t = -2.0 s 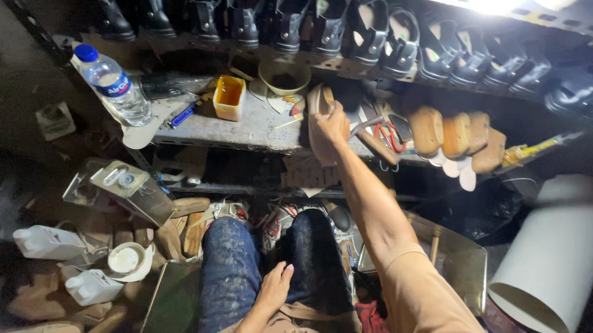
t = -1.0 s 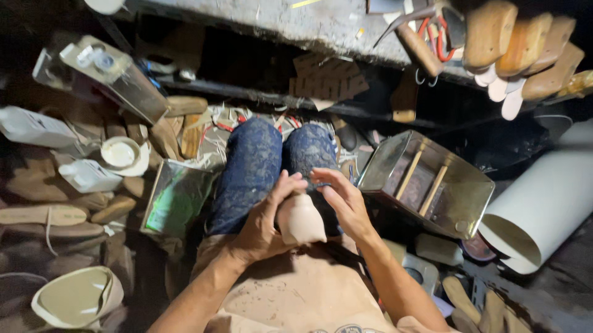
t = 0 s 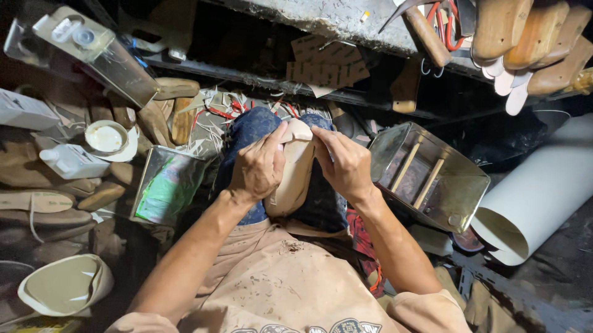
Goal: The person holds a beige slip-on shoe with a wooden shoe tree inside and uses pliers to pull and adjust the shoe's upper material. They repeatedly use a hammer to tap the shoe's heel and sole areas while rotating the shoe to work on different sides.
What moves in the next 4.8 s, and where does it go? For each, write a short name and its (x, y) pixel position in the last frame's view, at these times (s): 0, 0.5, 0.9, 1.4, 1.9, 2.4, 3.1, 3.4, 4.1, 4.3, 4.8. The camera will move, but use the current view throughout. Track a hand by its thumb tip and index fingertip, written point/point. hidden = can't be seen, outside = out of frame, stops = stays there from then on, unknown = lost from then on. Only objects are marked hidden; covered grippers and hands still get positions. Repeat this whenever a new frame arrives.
beige slip-on shoe on a wooden last: (292, 168) (294, 168) (296, 169) (301, 194) (297, 198) (299, 198) (300, 194) (302, 193) (306, 200) (310, 202) (314, 239)
left hand: (280, 152)/(289, 128) (289, 139)/(296, 132) (284, 129)/(290, 131) (310, 224)/(284, 158) (305, 228)/(291, 182) (304, 219)/(289, 189) (306, 213)/(288, 184) (305, 229)/(287, 191) (298, 168)/(284, 191) (307, 168)/(296, 179) (309, 161)/(328, 158)
right hand: (316, 144)/(310, 135) (322, 134)/(319, 132) (320, 135)/(320, 133) (348, 180)/(337, 166) (322, 200)/(308, 181) (311, 179)/(310, 186) (319, 182)/(309, 181) (310, 153)/(317, 184) (318, 150)/(326, 190) (322, 153)/(323, 191) (375, 222)/(366, 209)

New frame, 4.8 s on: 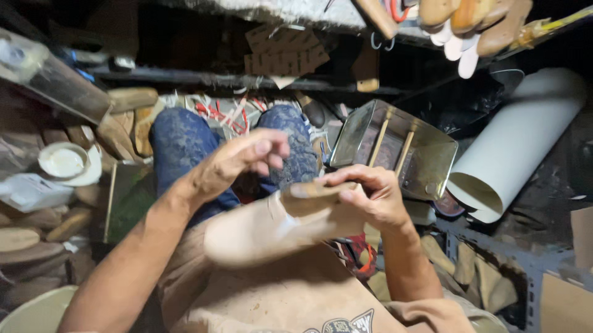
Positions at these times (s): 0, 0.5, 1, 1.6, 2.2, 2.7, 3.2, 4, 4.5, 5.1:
beige slip-on shoe on a wooden last: (283, 225) (241, 191) (237, 187) (233, 173) (215, 151) (245, 178) (241, 160) (254, 179) (251, 179) (244, 184)
dark metal pincer pliers: hidden hidden hidden hidden hidden hidden (305, 232) (317, 177) (320, 178) hidden
left hand: (267, 148)/(289, 143) (205, 170)/(248, 157) (187, 164)/(231, 143) (184, 153)/(229, 140) (214, 179)/(225, 143) (246, 200)/(255, 172) (251, 188)/(217, 143) (271, 224)/(245, 166) (270, 236)/(258, 185) (186, 197)/(186, 137)
right hand: (339, 198)/(329, 187) (279, 152)/(282, 129) (275, 154)/(280, 130) (277, 153)/(282, 130) (278, 154)/(284, 130) (279, 155)/(284, 131) (316, 241)/(319, 230) (314, 192)/(307, 187) (312, 187)/(308, 183) (316, 209)/(290, 173)

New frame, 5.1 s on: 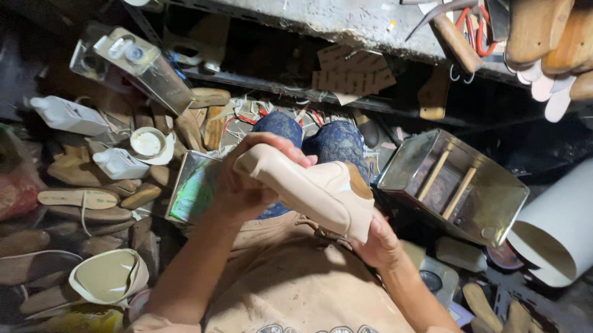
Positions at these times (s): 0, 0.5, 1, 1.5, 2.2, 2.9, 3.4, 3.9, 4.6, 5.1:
beige slip-on shoe on a wooden last: (310, 192) (275, 172) (285, 163) (285, 165) (314, 167) (329, 176) (339, 186) (339, 188) (341, 186) (326, 171)
dark metal pincer pliers: hidden hidden hidden hidden (341, 246) (372, 216) (377, 231) (384, 230) (384, 226) (366, 219)
left hand: (271, 197)/(276, 143) (258, 185)/(291, 157) (267, 167)/(294, 144) (269, 166)/(297, 147) (318, 196)/(291, 147) (333, 191)/(333, 156) (347, 208)/(356, 174) (347, 210)/(358, 178) (347, 207)/(359, 175) (330, 190)/(334, 153)
right hand: (372, 230)/(347, 189) (344, 230)/(340, 208) (356, 228)/(351, 215) (358, 231)/(352, 219) (349, 256)/(358, 253) (370, 242)/(356, 221) (382, 254)/(360, 249) (386, 249)/(375, 261) (387, 245)/(373, 253) (361, 233)/(356, 225)

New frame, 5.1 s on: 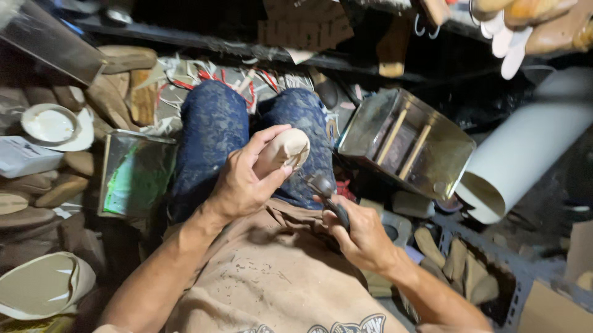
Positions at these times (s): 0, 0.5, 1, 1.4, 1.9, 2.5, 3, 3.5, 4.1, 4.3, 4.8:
beige slip-on shoe on a wooden last: (283, 155) (269, 179) (262, 192) (275, 181) (260, 159) (267, 159) (257, 170) (254, 171) (272, 166) (271, 163) (268, 163)
dark metal pincer pliers: (331, 202) (403, 105) (351, 182) (323, 230) stops
left hand: (290, 177)/(290, 134) (278, 223)/(284, 190) (287, 243)/(275, 201) (284, 192)/(274, 141) (265, 145)/(259, 100) (271, 162)/(259, 113) (262, 173)/(249, 127) (267, 159)/(259, 120) (296, 148)/(288, 114) (291, 149)/(287, 113) (291, 151)/(291, 111)
right hand: (327, 220)/(320, 210) (378, 117)/(370, 97) (351, 204)/(349, 207) (328, 196)/(322, 178) (279, 129)/(283, 108) (296, 143)/(291, 122) (285, 140)/(282, 141) (274, 148)/(275, 124) (301, 130)/(300, 132) (299, 118)/(294, 117) (289, 129)/(288, 128)

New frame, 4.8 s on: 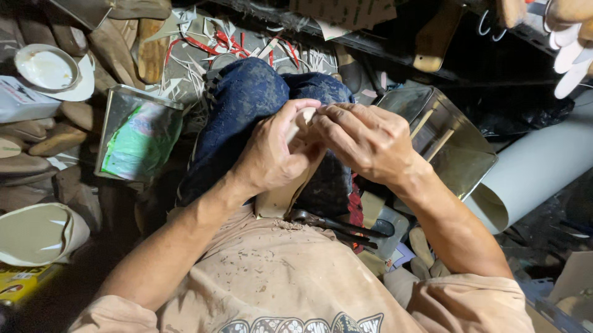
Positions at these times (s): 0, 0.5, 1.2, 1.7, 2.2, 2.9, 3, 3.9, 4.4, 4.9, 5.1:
beige slip-on shoe on a wooden last: (290, 162) (290, 159) (289, 167) (241, 191) (226, 173) (256, 196) (252, 189) (262, 184) (263, 185) (268, 189) (271, 175)
dark metal pincer pliers: (332, 226) (332, 226) (332, 226) (335, 202) (300, 241) (324, 252) (316, 239) (326, 248) (323, 242) (336, 264) (328, 246)
left hand: (317, 151)/(324, 107) (313, 155)/(310, 119) (304, 181)/(304, 136) (264, 236)/(255, 173) (251, 198)/(235, 154) (276, 245)/(284, 196) (275, 236)/(274, 183) (280, 240)/(286, 177) (276, 243)/(286, 179) (281, 261)/(305, 192) (286, 230)/(302, 169)
right hand: (322, 129)/(320, 128) (330, 141)/(331, 105) (338, 203)/(344, 191) (330, 247)/(322, 228) (306, 285)/(294, 240) (324, 298)/(326, 312) (311, 281)/(300, 284) (325, 306)/(300, 255) (324, 302)/(307, 251) (333, 313)/(307, 271) (326, 292)/(299, 256)

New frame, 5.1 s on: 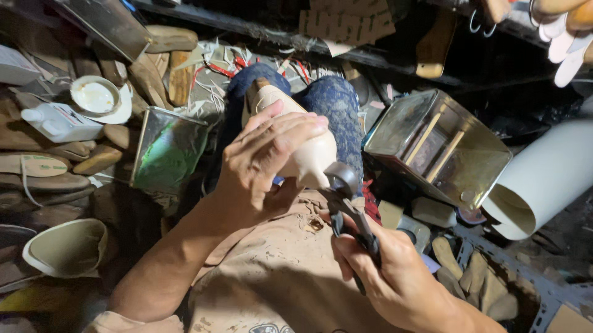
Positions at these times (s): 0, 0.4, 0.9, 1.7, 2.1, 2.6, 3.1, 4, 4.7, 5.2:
beige slip-on shoe on a wooden last: (295, 137) (280, 100) (280, 99) (265, 122) (275, 134) (276, 162) (280, 169) (301, 156) (303, 149) (295, 128)
dark metal pincer pliers: (347, 211) (327, 163) (322, 166) (311, 193) (328, 189) (354, 218) stops
cobbler's hammer with wooden handle: (496, 10) (496, 10) (496, 10) (496, 10) (496, 10) (496, 10) (496, 10) outside (370, 79) outside
left hand: (310, 181)/(320, 133) (301, 138)/(299, 82) (292, 136)/(293, 85) (281, 170)/(285, 121) (292, 166)/(295, 126) (301, 241)/(301, 224) (313, 265)/(316, 237) (313, 119)/(315, 88) (318, 142)/(315, 88) (300, 116)/(297, 75)
right hand: (349, 248)/(322, 222) (323, 193)/(314, 191) (317, 196)/(311, 197) (309, 210)/(315, 217) (335, 211)/(326, 198) (369, 200)/(370, 171) (359, 197)/(360, 169) outside (355, 152)/(361, 151) outside

